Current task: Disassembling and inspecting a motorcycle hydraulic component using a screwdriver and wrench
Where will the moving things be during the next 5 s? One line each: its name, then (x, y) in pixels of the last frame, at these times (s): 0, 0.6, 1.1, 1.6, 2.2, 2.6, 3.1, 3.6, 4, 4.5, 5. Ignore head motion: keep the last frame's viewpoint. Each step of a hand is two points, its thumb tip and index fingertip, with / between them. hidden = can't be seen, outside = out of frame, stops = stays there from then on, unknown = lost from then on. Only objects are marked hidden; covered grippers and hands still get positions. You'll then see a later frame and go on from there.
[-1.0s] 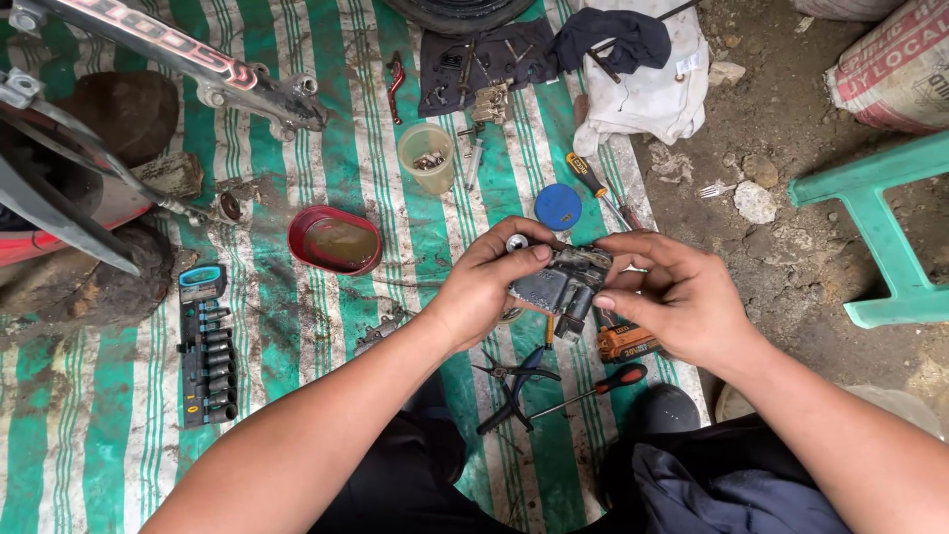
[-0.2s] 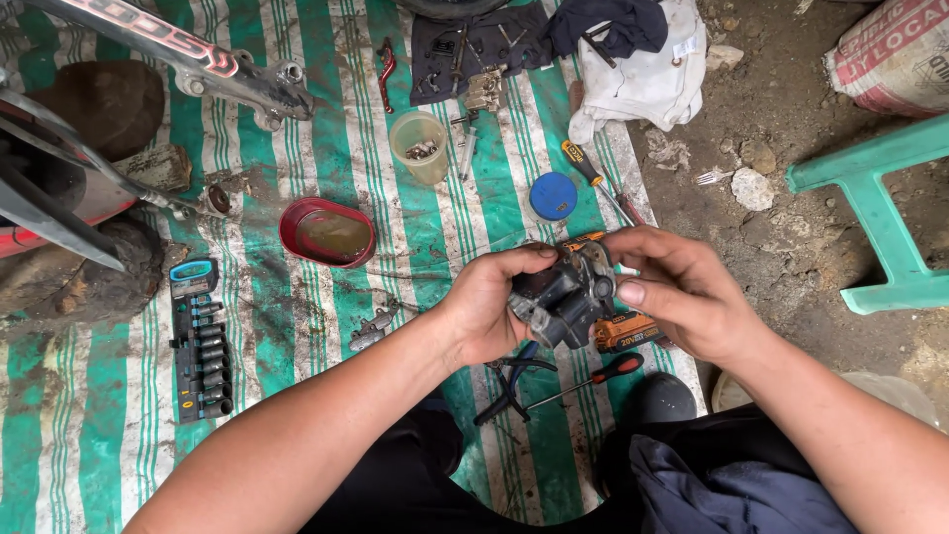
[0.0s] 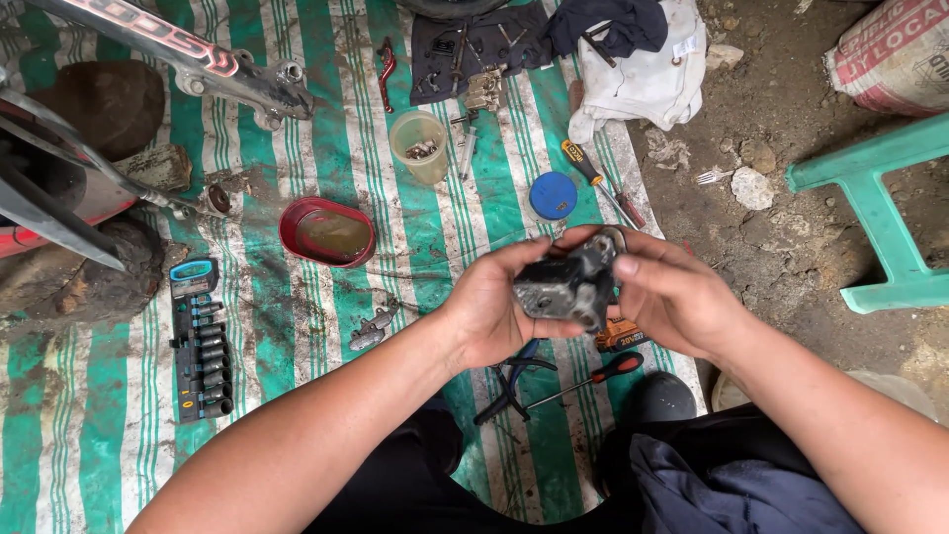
black metal brake master cylinder: (569, 282) (616, 269) (602, 277) (595, 289) (598, 289) (598, 294) (588, 303) (574, 333) (575, 351) (572, 366) (562, 339)
left hand: (550, 234)/(581, 241) (553, 282)/(573, 250) (580, 306)/(590, 236) (552, 304)/(590, 247) (574, 326)/(584, 244) (570, 341)/(584, 256) (532, 331)/(581, 252) (539, 344)/(579, 279) (548, 357)/(576, 298) (549, 368)/(567, 347) (551, 366)/(566, 302)
right hand: (620, 267)/(563, 240) (632, 225)/(593, 232) (654, 272)/(625, 228) (642, 303)/(624, 254) (651, 292)/(623, 240) (647, 292)/(624, 245) (639, 326)/(630, 259) (647, 294)/(619, 290) (610, 319)/(592, 305) (604, 334)/(592, 330) (597, 320)/(582, 304)

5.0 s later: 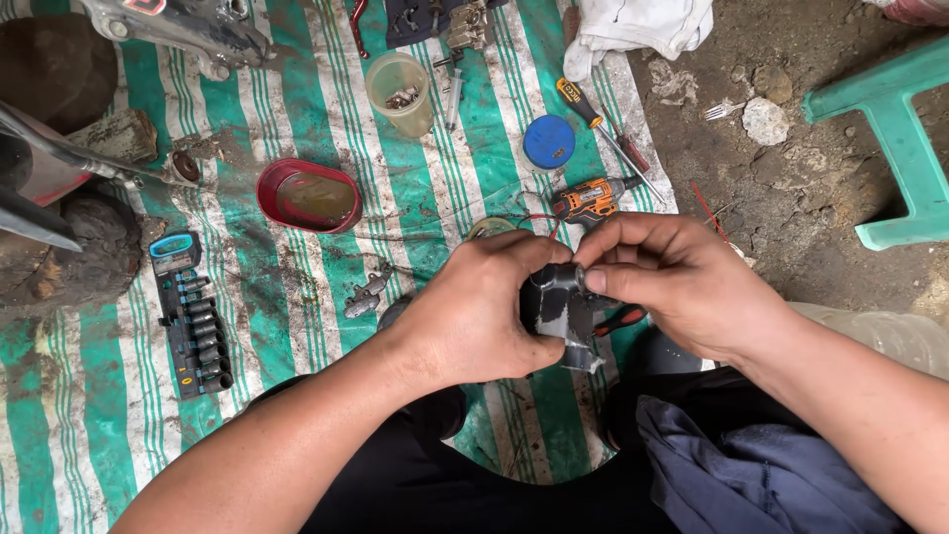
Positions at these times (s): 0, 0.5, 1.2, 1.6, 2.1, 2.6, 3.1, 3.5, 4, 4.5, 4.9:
black metal brake master cylinder: (560, 309) (567, 317) (565, 320) (567, 327) (564, 363) (573, 339) (563, 325) (559, 323) (547, 305) (550, 291) (554, 320)
left hand: (548, 339)/(562, 269) (555, 346)/(573, 265) (554, 354)/(572, 272) (535, 351)/(575, 271) (517, 350)/(588, 305) (545, 355)/(576, 279) (558, 340)/(571, 267) (549, 344)/(571, 267) (550, 311)/(559, 249) (535, 310)/(546, 239) (519, 314)/(576, 249)
right hand: (598, 285)/(582, 268) (589, 285)/(587, 277) (591, 293)/(585, 282) (599, 286)/(589, 282) (622, 307)/(605, 288) (625, 314)/(600, 291) (619, 314)/(591, 288) (613, 315)/(588, 289) (600, 342)/(578, 283) (652, 294)/(679, 281) (696, 270)/(675, 270)

